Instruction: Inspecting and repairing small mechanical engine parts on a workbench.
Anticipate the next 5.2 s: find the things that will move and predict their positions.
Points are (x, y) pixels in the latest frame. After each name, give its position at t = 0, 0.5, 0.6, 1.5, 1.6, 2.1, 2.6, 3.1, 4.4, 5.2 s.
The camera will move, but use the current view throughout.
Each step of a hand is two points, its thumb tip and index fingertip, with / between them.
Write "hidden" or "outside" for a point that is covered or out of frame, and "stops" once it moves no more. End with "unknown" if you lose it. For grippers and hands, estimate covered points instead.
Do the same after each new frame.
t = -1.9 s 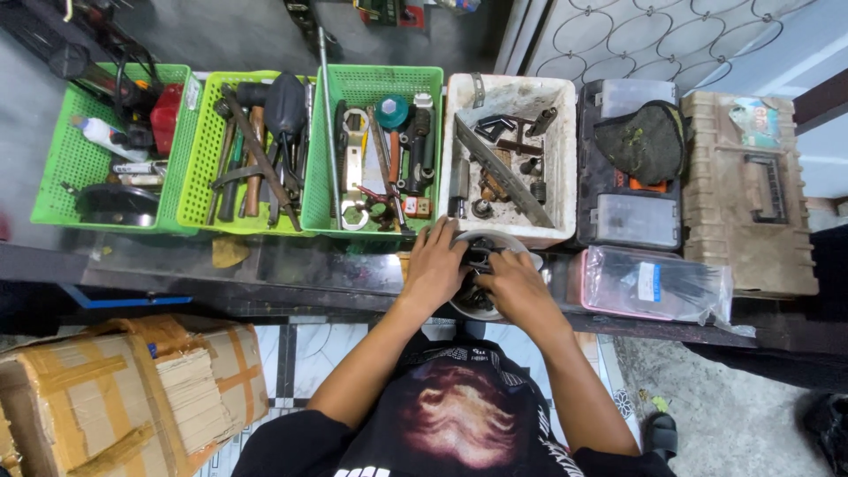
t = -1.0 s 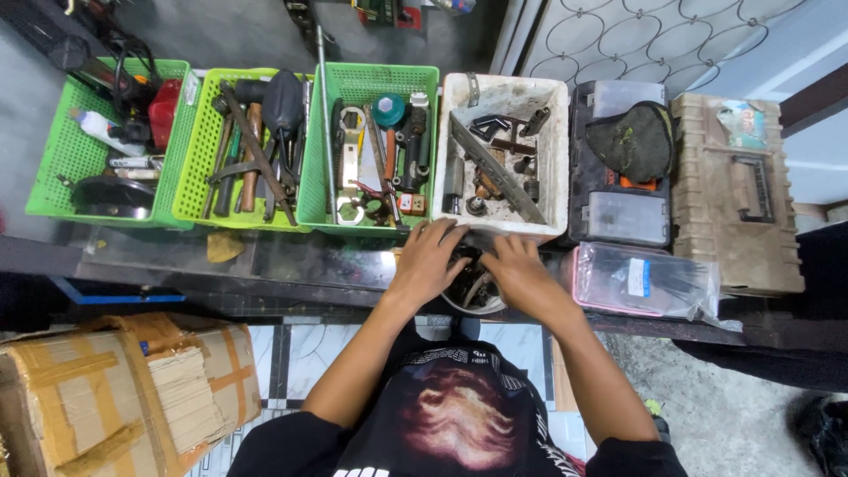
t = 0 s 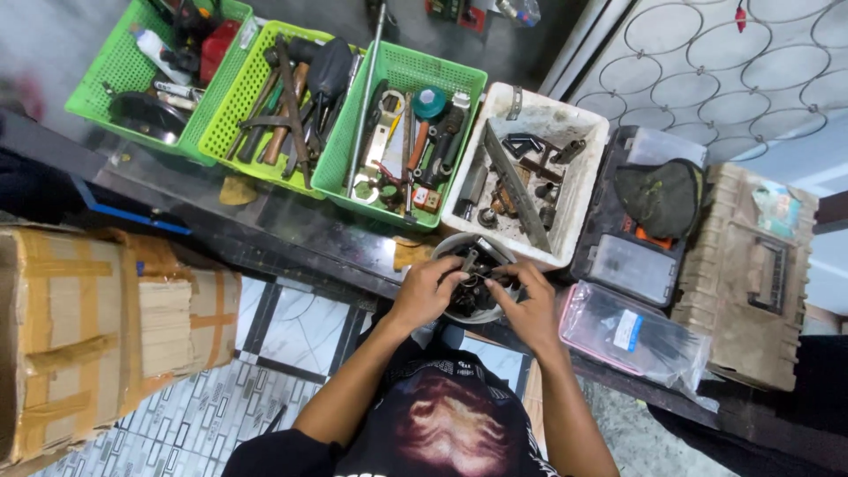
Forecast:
thin metal rod: (469, 261) (429, 235) (420, 228) (377, 171) (371, 165) (369, 156) (378, 147) (377, 148) (375, 106) (355, 101)
gray-green tube: hidden hidden hidden hidden hidden hidden hidden hidden (418, 70) (448, 78)
left hand: (461, 275)/(463, 263) (431, 240)/(434, 232) (419, 230)/(425, 221) (370, 181)/(378, 174) (365, 175)/(373, 170) (365, 158)/(374, 155) (378, 136)/(382, 131) (377, 137)/(382, 137) (365, 123)/(372, 117) (334, 117)/(341, 101)
right hand: (489, 284)/(499, 272) (440, 267)/(445, 257) (428, 261)/(432, 251) (366, 210)/(375, 206) (360, 199)/(369, 192) (360, 180)/(368, 178) (387, 159)/(405, 148) (426, 159)/(428, 164) (431, 60)/(443, 54) (492, 49)/(471, 48)

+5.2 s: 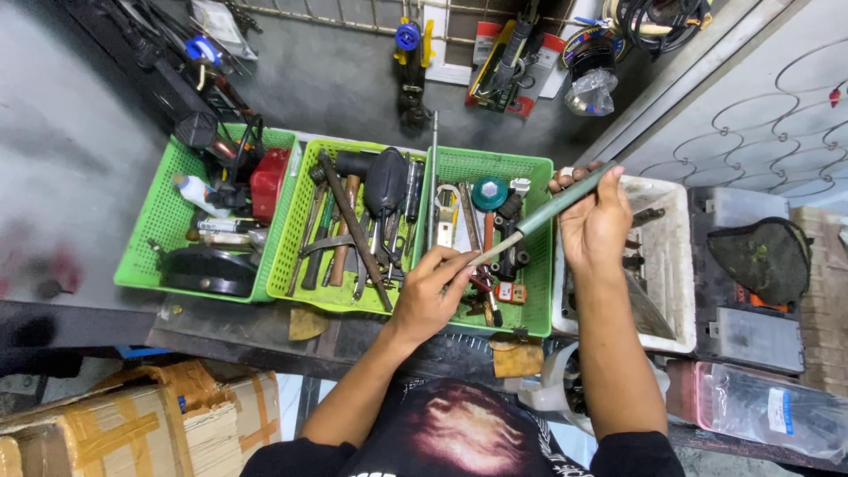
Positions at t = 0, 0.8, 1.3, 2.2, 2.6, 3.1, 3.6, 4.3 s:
gray-green tube: (567, 199) (503, 222) (480, 227) (522, 231) (517, 253) hidden hidden hidden
left hand: (469, 271)/(474, 253) (428, 237)/(456, 219) (425, 229)/(451, 208) (495, 226)/(506, 232) (493, 236)/(492, 229) (496, 240)/(485, 220) stops
right hand: (620, 168)/(593, 168) (548, 189)/(529, 186) (485, 209)/(485, 196) (521, 214)/(534, 200) (523, 221)/(526, 216) (514, 216)/(514, 217) (509, 217)/(514, 203) (514, 214)/(519, 190)

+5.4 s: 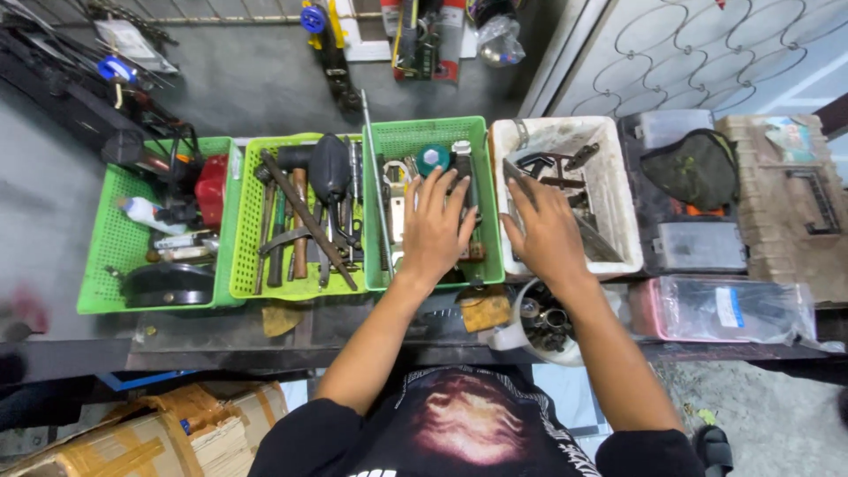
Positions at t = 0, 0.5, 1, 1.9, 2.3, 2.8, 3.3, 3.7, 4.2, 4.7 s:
black loop-shaped part with silver edge: hidden (586, 293) (585, 295) (582, 298) (582, 305) (580, 307) (579, 307) (578, 299) (576, 301) (570, 305)
left hand: (473, 210)/(464, 179) (538, 284)/(531, 257) (557, 311)/(547, 288) (599, 337)/(572, 287) (594, 337)/(577, 298) (590, 325)/(576, 295) (589, 325)/(573, 297) (582, 323)/(569, 288) (570, 320)/(564, 291) (564, 316)/(559, 290)
right hand: (505, 219)/(512, 181) (574, 289)/(581, 266) (588, 310)/(589, 291) (587, 301)/(579, 291) (585, 301)/(581, 301) (583, 308)/(578, 308) (583, 310)/(583, 315) (584, 307)/(577, 305) (591, 305)/(582, 290) (580, 314)/(574, 287)

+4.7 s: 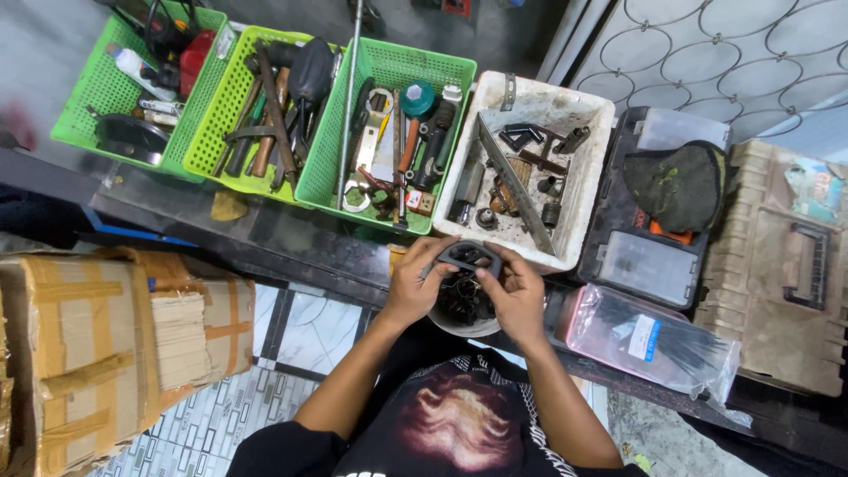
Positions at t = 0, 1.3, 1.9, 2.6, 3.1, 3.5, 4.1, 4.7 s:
black loop-shaped part with silver edge: (469, 258) (425, 239) (386, 125) (377, 139) (371, 135) (378, 154) (386, 148) (386, 148)
left hand: (453, 263)/(455, 237) (393, 242)/(407, 217) (321, 131)/(328, 98) (323, 137)/(345, 114) (322, 136)/(345, 117) (323, 136)/(344, 119) (334, 130)/(340, 115) (345, 134)/(340, 97)
right hand: (481, 274)/(487, 247) (421, 256)/(430, 219) (351, 136)/(377, 128) (369, 153)/(393, 141) (357, 145)/(383, 120) (356, 169)/(373, 127) (368, 145)/(381, 118) (364, 140)/(381, 101)

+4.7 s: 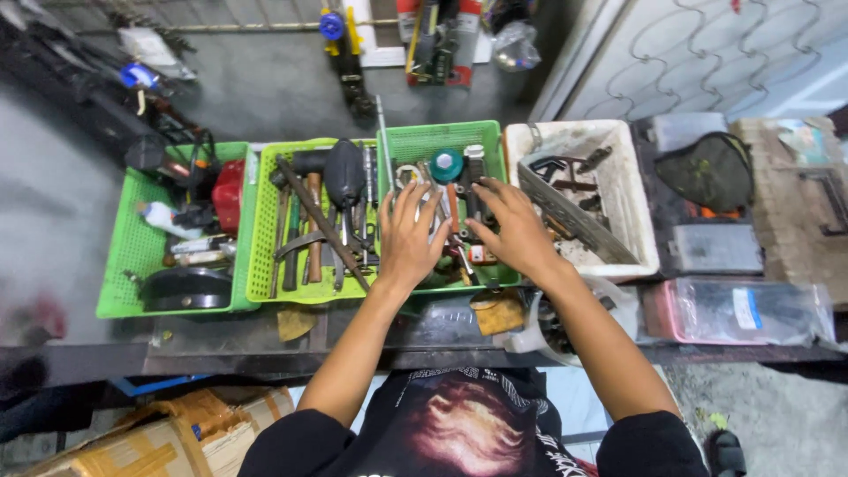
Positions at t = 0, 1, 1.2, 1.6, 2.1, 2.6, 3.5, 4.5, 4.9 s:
left hand: (448, 223)/(438, 192) (585, 308)/(590, 289) (580, 306)/(591, 288) (573, 306)/(588, 284) (570, 308)/(581, 286) (601, 317)/(590, 288) (606, 324)/(604, 298) stops
right hand: (470, 224)/(477, 185) (607, 308)/(610, 286) (609, 317)/(606, 295) (590, 343)/(582, 311) (571, 331)/(566, 318) (612, 333)/(604, 296) (612, 327)/(609, 288) (604, 321)/(604, 288) (606, 321)/(604, 288)

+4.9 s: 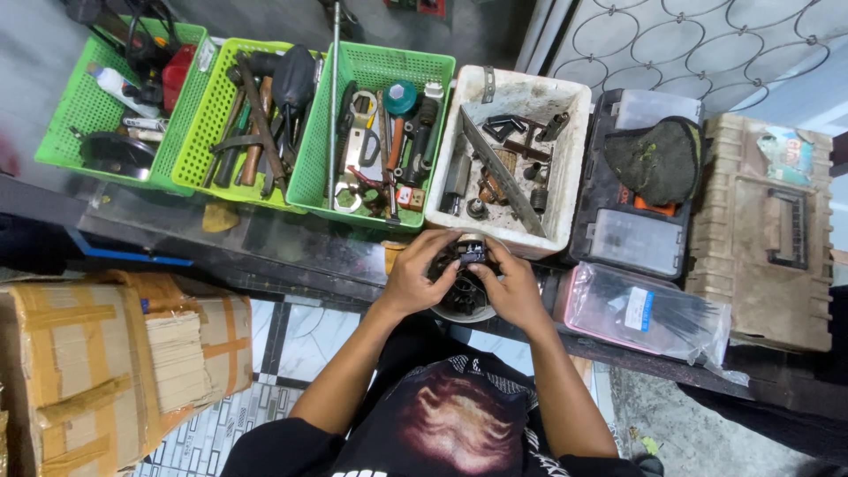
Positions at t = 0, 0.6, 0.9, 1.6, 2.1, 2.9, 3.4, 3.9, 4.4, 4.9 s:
black lever bracket: hidden hidden hidden hidden hidden (462, 275) (462, 270) (467, 272) (465, 274) (451, 254)
left hand: (456, 265)/(458, 231) (455, 256)/(453, 226) (459, 264)/(458, 237) (446, 258)/(457, 243) (440, 256)/(454, 243) (462, 294)/(451, 239) (466, 287)/(461, 252) (452, 277)/(452, 255) (446, 274)/(446, 251) (424, 253)/(420, 229)
right hand: (471, 267)/(482, 236) (468, 268)/(479, 236) (470, 262)/(471, 248) (485, 296)/(466, 295) (470, 292)/(474, 293) (466, 277)/(449, 271) (472, 263)/(467, 257) (484, 291)/(482, 259) (482, 307)/(483, 269) (470, 279)/(477, 260)

